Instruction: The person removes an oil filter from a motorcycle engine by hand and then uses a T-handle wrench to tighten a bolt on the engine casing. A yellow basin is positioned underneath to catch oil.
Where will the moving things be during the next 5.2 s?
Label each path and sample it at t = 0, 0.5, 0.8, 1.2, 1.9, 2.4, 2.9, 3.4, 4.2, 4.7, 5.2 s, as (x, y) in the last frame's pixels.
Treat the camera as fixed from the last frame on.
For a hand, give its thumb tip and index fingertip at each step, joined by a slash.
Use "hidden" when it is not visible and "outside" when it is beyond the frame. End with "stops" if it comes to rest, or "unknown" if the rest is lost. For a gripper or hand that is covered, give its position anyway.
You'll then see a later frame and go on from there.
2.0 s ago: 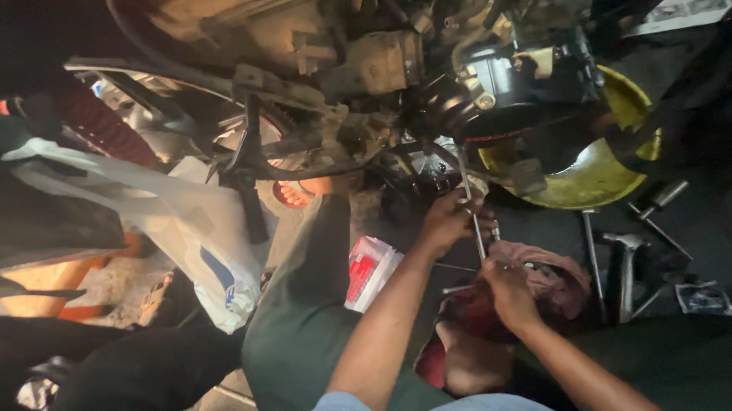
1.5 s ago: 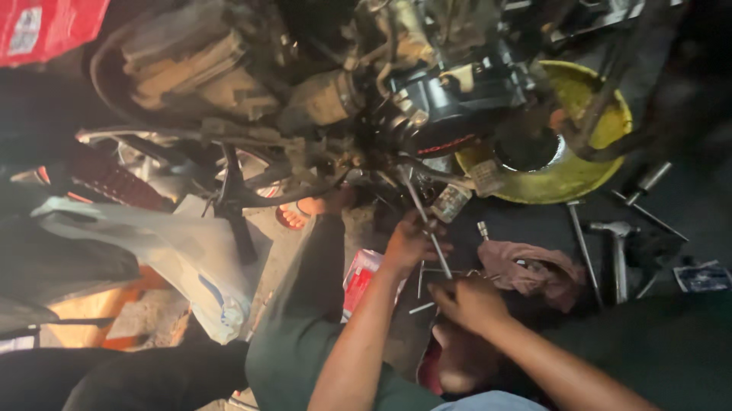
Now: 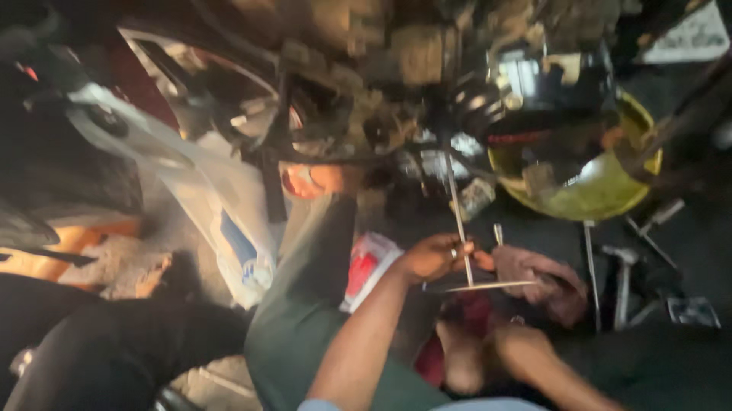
silver T-handle socket wrench: (461, 228) (455, 228) (461, 224) (465, 219) (462, 224) (469, 225) (468, 227) (463, 225) (454, 219) (457, 214) (497, 210)
left hand: (472, 246)/(485, 255) (459, 243)/(468, 234) (467, 238)/(472, 232) (482, 267)/(490, 271) (465, 245)/(475, 240) (478, 247)/(487, 243) (483, 258)/(488, 261) (477, 249)/(481, 249) (466, 234)/(469, 233) (466, 220)/(469, 215) (504, 245)/(509, 220)
right hand: (487, 339)/(485, 328) (484, 347)/(476, 341) (480, 302)/(496, 288) (504, 291)/(511, 281) (473, 349)/(470, 342) (485, 284)/(502, 277) (496, 301)/(506, 274) (484, 346)/(478, 343) (450, 322)/(455, 286) (449, 289)/(473, 287) (480, 316)/(496, 300)

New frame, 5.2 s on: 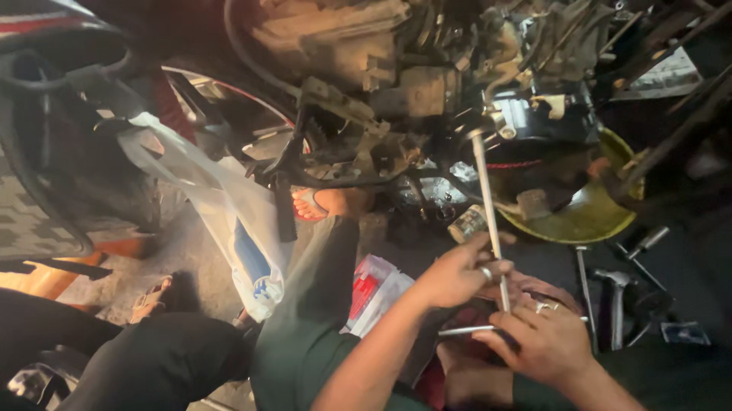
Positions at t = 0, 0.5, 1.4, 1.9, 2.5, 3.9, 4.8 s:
silver T-handle socket wrench: (494, 234) (495, 207) (509, 209) (517, 211) (503, 197) (493, 202) (507, 220)
left hand: (501, 267)/(506, 244) (504, 241)/(510, 209) (529, 282)/(546, 281) (532, 253)/(548, 253) (505, 223)/(532, 225) (495, 208)/(517, 214) (520, 243)/(525, 255)
right hand: (481, 337)/(495, 321) (474, 302)/(489, 286) (570, 302)/(577, 288) (537, 358)/(541, 351) (510, 344)/(512, 338) (498, 348)/(492, 336) (493, 333)/(521, 310)

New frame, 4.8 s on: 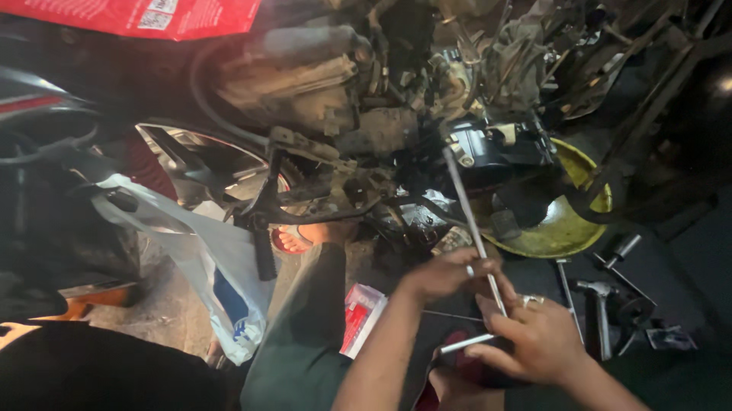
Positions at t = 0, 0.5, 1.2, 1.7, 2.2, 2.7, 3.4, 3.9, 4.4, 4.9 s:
silver T-handle socket wrench: (478, 242) (510, 228) (514, 226) (522, 232) (511, 224) (510, 222) (522, 223) (514, 221) (538, 237) (538, 228)
left hand: (492, 264)/(498, 275) (520, 236)/(533, 247) (536, 272)/(541, 294) (521, 243)/(545, 260) (509, 233)/(540, 244) (506, 231)/(536, 243) (539, 272)/(549, 279) (528, 248)/(542, 256) (551, 259)/(561, 277) (549, 250)/(557, 262)
right hand: (475, 356)/(500, 330) (513, 323)/(523, 294) (577, 313)/(582, 305) outside (534, 410)/(535, 403) (526, 396)/(532, 398) (573, 361)/(584, 353) (554, 330)/(571, 296) (546, 322)/(543, 310) (561, 314)/(561, 289)

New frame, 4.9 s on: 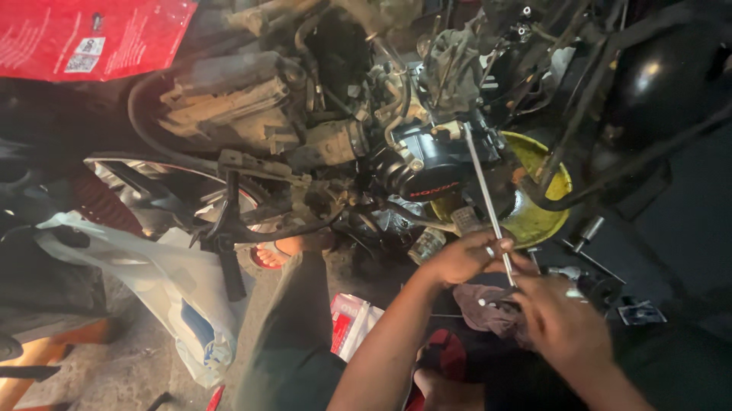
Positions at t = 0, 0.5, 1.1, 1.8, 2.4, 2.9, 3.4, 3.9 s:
silver T-handle socket wrench: (494, 220) (498, 223) (504, 223) (490, 203) (468, 195) (488, 213) (478, 216) (485, 212)
left hand: (507, 241)/(518, 251) (513, 248)/(524, 257) (528, 266)/(545, 268) (493, 211)/(515, 212) (472, 198)/(480, 203) (496, 213)/(493, 220) (485, 222)/(487, 213) (487, 210)/(489, 203)
right hand: (522, 300)/(518, 276) (526, 308)/(536, 282) (568, 292)/(571, 269) unknown

